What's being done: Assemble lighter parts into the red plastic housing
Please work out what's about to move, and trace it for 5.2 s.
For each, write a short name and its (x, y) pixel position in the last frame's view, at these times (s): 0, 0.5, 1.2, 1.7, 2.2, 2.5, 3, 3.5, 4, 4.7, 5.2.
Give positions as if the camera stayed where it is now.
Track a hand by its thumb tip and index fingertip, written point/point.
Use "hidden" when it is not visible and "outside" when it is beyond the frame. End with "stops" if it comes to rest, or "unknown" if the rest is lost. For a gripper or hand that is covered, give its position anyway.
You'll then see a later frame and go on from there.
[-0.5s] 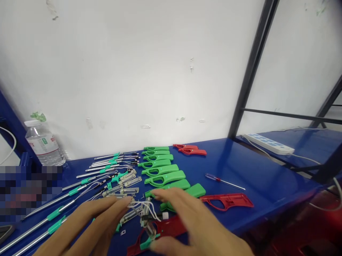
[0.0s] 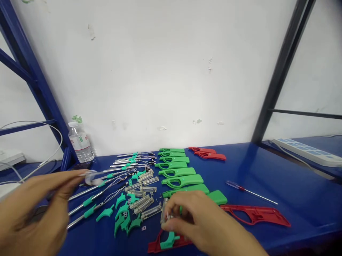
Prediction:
metal nozzle tube with teal sleeve and wires: hidden (99, 184) (101, 184) (102, 183) (108, 190) (111, 193) (111, 193) (104, 195) (109, 193) (109, 191) (110, 190)
clear lighter fuel tank: (170, 215) (196, 192) (193, 195) (193, 196) (194, 198) (193, 198) (192, 199) (191, 199) (191, 200) stops
right hand: (161, 225)/(167, 227) (187, 194)/(194, 203) (185, 197)/(192, 206) (184, 197)/(193, 208) (185, 197)/(191, 206) (184, 199)/(191, 208) (183, 200)/(190, 209) (182, 200)/(191, 211) (182, 200)/(190, 209) stops

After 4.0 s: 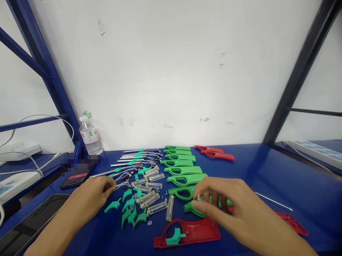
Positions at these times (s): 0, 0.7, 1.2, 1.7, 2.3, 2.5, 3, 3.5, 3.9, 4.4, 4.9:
metal nozzle tube with teal sleeve and wires: (116, 186) (116, 184) (117, 183) (94, 198) (95, 193) (95, 192) (100, 187) (98, 191) stops
clear lighter fuel tank: (199, 198) (199, 200) (198, 201) (198, 201) (197, 202) (196, 202) (192, 191) (172, 205) (171, 205) (178, 192) hidden
left hand: (116, 187)/(113, 191) (117, 190)/(110, 192) (117, 191)/(110, 192) (87, 204)/(94, 197) (98, 194)/(96, 191) (100, 192)/(98, 189) (113, 181)/(115, 180) (164, 205)/(170, 211) (166, 202)/(167, 217) (158, 190)/(159, 198) (148, 188)/(153, 193)
right hand: (190, 199)/(198, 208) (189, 199)/(196, 209) (190, 201)/(195, 209) (189, 200)/(195, 209) (188, 202)/(194, 211) (188, 202)/(194, 211) (183, 192)/(182, 197) (165, 221)/(161, 191) (163, 219)/(164, 205) (170, 194)/(173, 192) (184, 184)/(189, 192)

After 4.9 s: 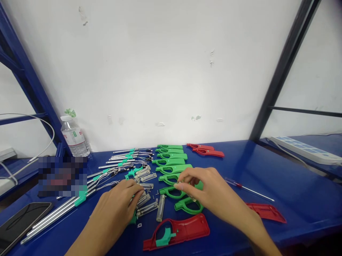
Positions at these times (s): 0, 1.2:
teal plastic trigger: (166, 238) (168, 227)
left hand: (138, 190)/(143, 194) (154, 229)/(153, 234)
right hand: (174, 183)/(178, 191) outside/(188, 230)

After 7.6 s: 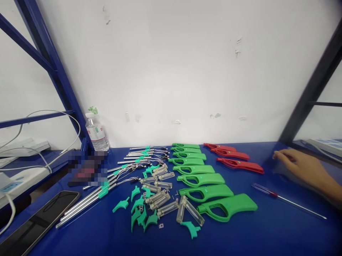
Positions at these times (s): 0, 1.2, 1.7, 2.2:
right hand: (275, 152)/(273, 158) (273, 157)/(275, 155) (270, 157)/(272, 155) (252, 165)/(252, 162)

